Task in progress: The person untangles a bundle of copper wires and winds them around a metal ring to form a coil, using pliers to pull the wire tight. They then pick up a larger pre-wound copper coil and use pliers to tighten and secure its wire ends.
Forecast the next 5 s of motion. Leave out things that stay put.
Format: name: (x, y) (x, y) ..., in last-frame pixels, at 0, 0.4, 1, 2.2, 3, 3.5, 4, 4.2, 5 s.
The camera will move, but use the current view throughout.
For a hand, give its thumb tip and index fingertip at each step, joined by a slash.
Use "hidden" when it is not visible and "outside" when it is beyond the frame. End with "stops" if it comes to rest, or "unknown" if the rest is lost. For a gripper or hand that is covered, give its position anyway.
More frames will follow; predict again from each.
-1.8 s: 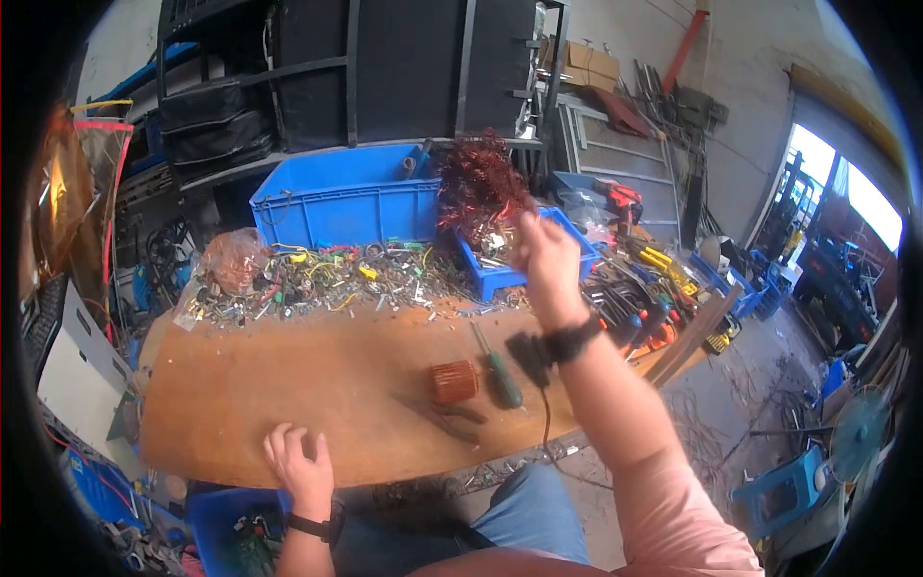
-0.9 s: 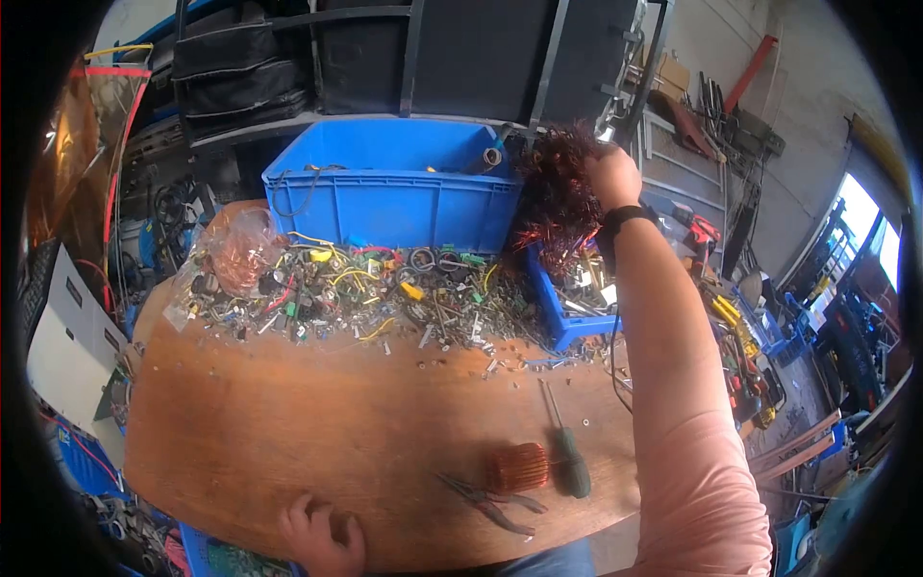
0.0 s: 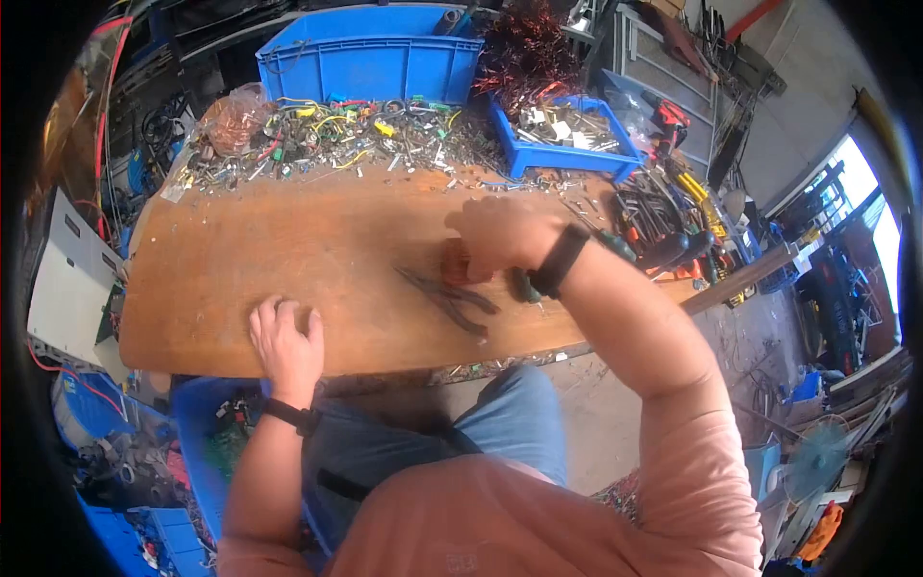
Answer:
copper-wound toroidal coil: (456, 261) (458, 261) (447, 304) (426, 414) (329, 392) (335, 380) (337, 388) (338, 394) (350, 389)
left hand: (312, 316)/(294, 307) (310, 316)/(293, 312) (307, 319)/(290, 311) (480, 425)/(391, 375) (302, 402)/(302, 334) (298, 378)/(321, 345) (300, 387)/(319, 354) (303, 390)/(324, 359) (322, 376)/(333, 353)
right hand: (472, 265)/(462, 229) (471, 279)/(463, 239) (442, 335)/(448, 260) (409, 412)/(432, 367) (402, 431)/(376, 417) (387, 411)/(371, 389) (388, 413)/(375, 402) (388, 406)/(387, 407) (395, 397)/(392, 396)

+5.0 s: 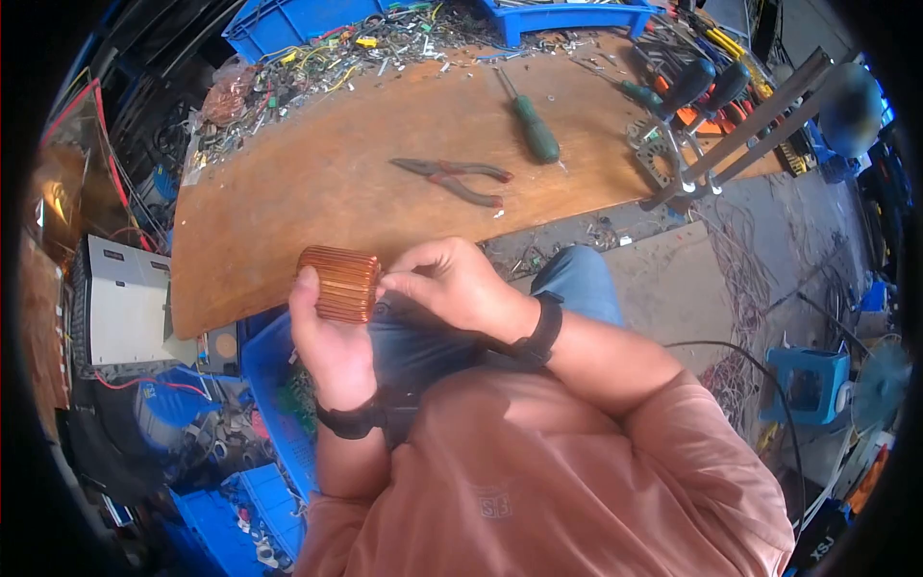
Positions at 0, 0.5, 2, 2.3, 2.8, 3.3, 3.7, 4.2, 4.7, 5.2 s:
copper-wound toroidal coil: (339, 283) (332, 246) (371, 222) (375, 220) (381, 242) (375, 252) (368, 247) (360, 225) (356, 226) (324, 241)
left hand: (298, 272)/(316, 250) (361, 241)/(304, 214) (400, 225)/(351, 190) (406, 221)/(354, 190) (406, 240)/(354, 206) (401, 247)/(341, 209) (392, 239)/(332, 204) (388, 224)/(331, 186) (369, 244)/(354, 195) (327, 252)/(318, 210)
right hand: (386, 283)/(385, 284) (388, 256)/(380, 239) (382, 238)/(372, 203) (383, 239)/(373, 202) (386, 247)/(368, 201) (395, 244)/(379, 230) (399, 239)/(385, 228) (404, 233)/(398, 229) (395, 243)/(386, 239) (372, 257)/(371, 260)

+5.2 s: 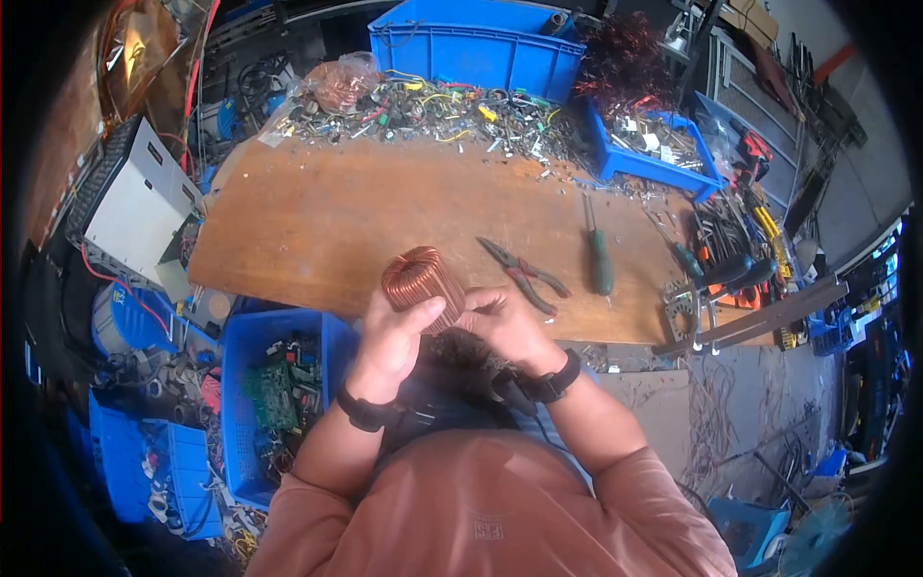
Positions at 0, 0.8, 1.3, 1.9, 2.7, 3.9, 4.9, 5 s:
copper-wound toroidal coil: (423, 287) (417, 296) (405, 297) (407, 293) (440, 312) (407, 306) (418, 319) (421, 323)
red-handled needle-nose pliers: (521, 271) (521, 271) (521, 271) (521, 271) (521, 271) (520, 269) (505, 368) (502, 372)
left hand: (436, 303)/(431, 260) (425, 288)/(421, 267) (379, 277)/(398, 264) (412, 288)/(386, 263) (453, 313)/(440, 280) (447, 327)/(406, 282) (441, 326)/(393, 287) (440, 330)/(397, 291)
right hand: (452, 318)/(449, 319) (452, 329)/(462, 325) (435, 334)/(456, 336) (431, 348)/(438, 351) (463, 353)/(463, 351) (539, 295)/(555, 272) (527, 413)/(498, 390) (528, 414)/(495, 385)

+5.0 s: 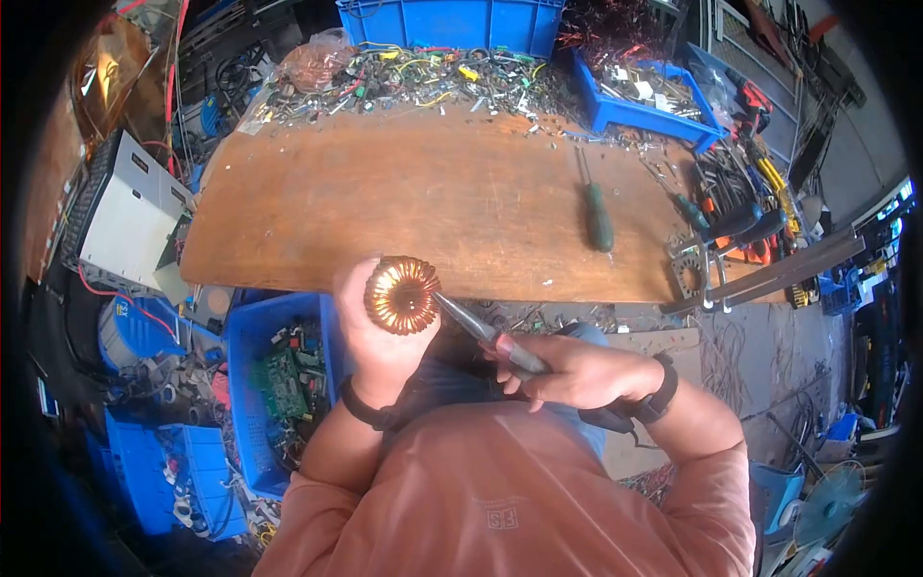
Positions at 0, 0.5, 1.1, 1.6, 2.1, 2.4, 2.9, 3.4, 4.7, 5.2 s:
copper-wound toroidal coil: (402, 294) (411, 298) (418, 294) (418, 296) (422, 298) (424, 296) (437, 299) (444, 302) (431, 310) (425, 300)
red-handled needle-nose pliers: (498, 340) (506, 331) (499, 333) (499, 349) (509, 349) (547, 331) (539, 333) (545, 330) (533, 364) (537, 353)
left hand: (425, 300)/(371, 262) (432, 302)/(384, 264) (428, 300)/(395, 262) (442, 307)/(393, 258) (448, 312)/(400, 262) (435, 300)/(406, 259) (431, 298)/(443, 274) (430, 304)/(455, 283) (463, 348)/(425, 269) (456, 324)/(416, 265)
right hand: (526, 386)/(490, 356) (535, 379)/(507, 355) (523, 376)/(506, 344) (504, 391)/(492, 387) (522, 395)/(501, 384) (556, 374)/(539, 357) (567, 374)/(552, 354) (582, 371)/(574, 357) (551, 402)/(521, 406) (550, 389)/(526, 378)

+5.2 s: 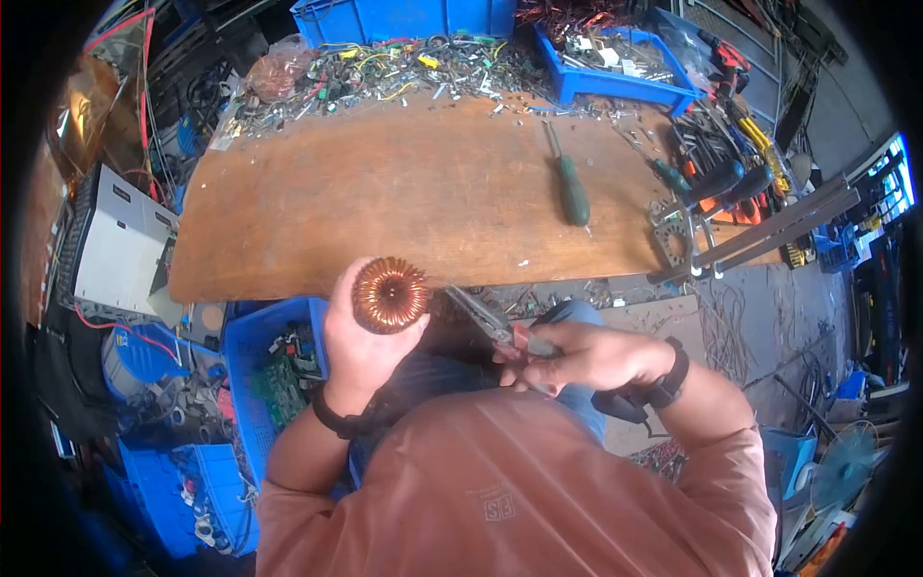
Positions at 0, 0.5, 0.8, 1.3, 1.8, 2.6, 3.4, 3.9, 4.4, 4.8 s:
copper-wound toroidal coil: (389, 294) (406, 295) (416, 298) (403, 295) (392, 298) (412, 292) (312, 273) (315, 286) (318, 282) (336, 279)
red-handled needle-nose pliers: (506, 339) (490, 325) (482, 315) (474, 324) (496, 323) (479, 320) (476, 297) (487, 182) (475, 173) (498, 190)
left hand: (424, 316)/(376, 260) (431, 307)/(388, 263) (432, 307)/(394, 266) (425, 307)/(390, 260) (429, 322)/(384, 263) (431, 302)/(395, 258) (308, 282)/(311, 241) (293, 276)/(308, 263) (290, 267)/(314, 257) (298, 260)/(333, 244)
right hand: (524, 375)/(502, 365) (500, 359)/(492, 337) (493, 348)/(497, 311) (476, 363)/(475, 356) (525, 363)/(485, 362) (482, 352)/(482, 329) (501, 326)/(458, 322) (502, 190)/(514, 184) (483, 201)/(478, 187) (393, 295)/(396, 277)

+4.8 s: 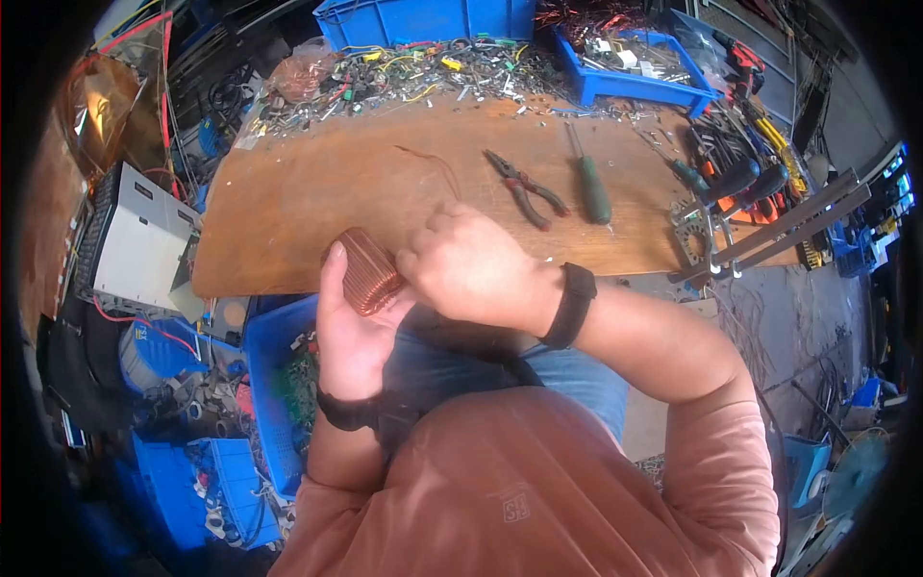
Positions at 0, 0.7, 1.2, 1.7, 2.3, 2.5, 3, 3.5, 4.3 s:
copper-wound toroidal coil: (366, 270) (356, 273) (337, 255) (331, 256) (342, 272) (365, 273) (387, 274) (383, 271) (366, 275)
left hand: (330, 250)/(364, 237) (293, 249)/(342, 226) (309, 237)/(316, 225) (307, 239)/(306, 225) (284, 255)/(313, 232) (312, 252)/(346, 236) (344, 247)/(374, 239) (329, 245)/(370, 229) (321, 257)/(342, 240)
right hand: (423, 286)/(426, 268) (391, 292)/(424, 281) (388, 264)/(423, 263) (395, 262)/(423, 263) (432, 287)/(459, 287) (441, 300)/(467, 303) (448, 299)/(468, 298) (451, 328)/(464, 316) (447, 305)/(480, 310)

